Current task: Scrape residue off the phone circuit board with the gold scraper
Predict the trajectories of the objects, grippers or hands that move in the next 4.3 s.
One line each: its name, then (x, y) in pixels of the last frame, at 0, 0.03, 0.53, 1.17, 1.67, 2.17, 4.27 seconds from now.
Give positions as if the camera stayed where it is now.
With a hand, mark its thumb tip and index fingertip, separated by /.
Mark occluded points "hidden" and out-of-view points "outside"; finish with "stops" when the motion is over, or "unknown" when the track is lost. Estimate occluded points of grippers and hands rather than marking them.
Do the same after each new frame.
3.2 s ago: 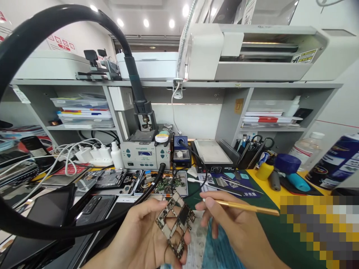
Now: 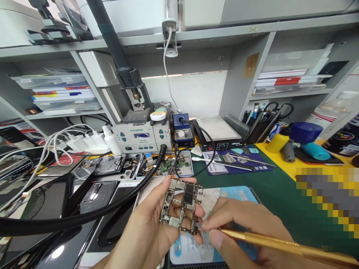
phone circuit board: (181, 205) (181, 206) (181, 206) (181, 206) (181, 207) (181, 208) (176, 193)
gold scraper: hidden hidden (270, 245) (268, 247) (271, 246) (264, 234) (236, 257)

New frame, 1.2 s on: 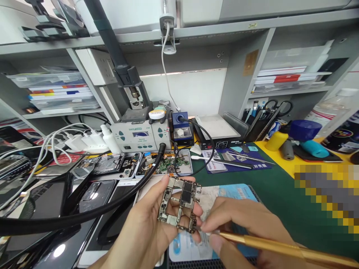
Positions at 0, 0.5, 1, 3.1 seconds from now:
phone circuit board: (179, 204) (180, 205) (180, 206) (175, 191)
gold scraper: (266, 244) (270, 243) (263, 231) (235, 254)
left hand: (173, 178)/(188, 175) (173, 178)/(187, 174) (173, 178)/(188, 175) (165, 173)/(184, 176)
right hand: (216, 229)/(205, 239) (218, 230)/(208, 243) (215, 228)/(205, 241) (210, 227)/(212, 244)

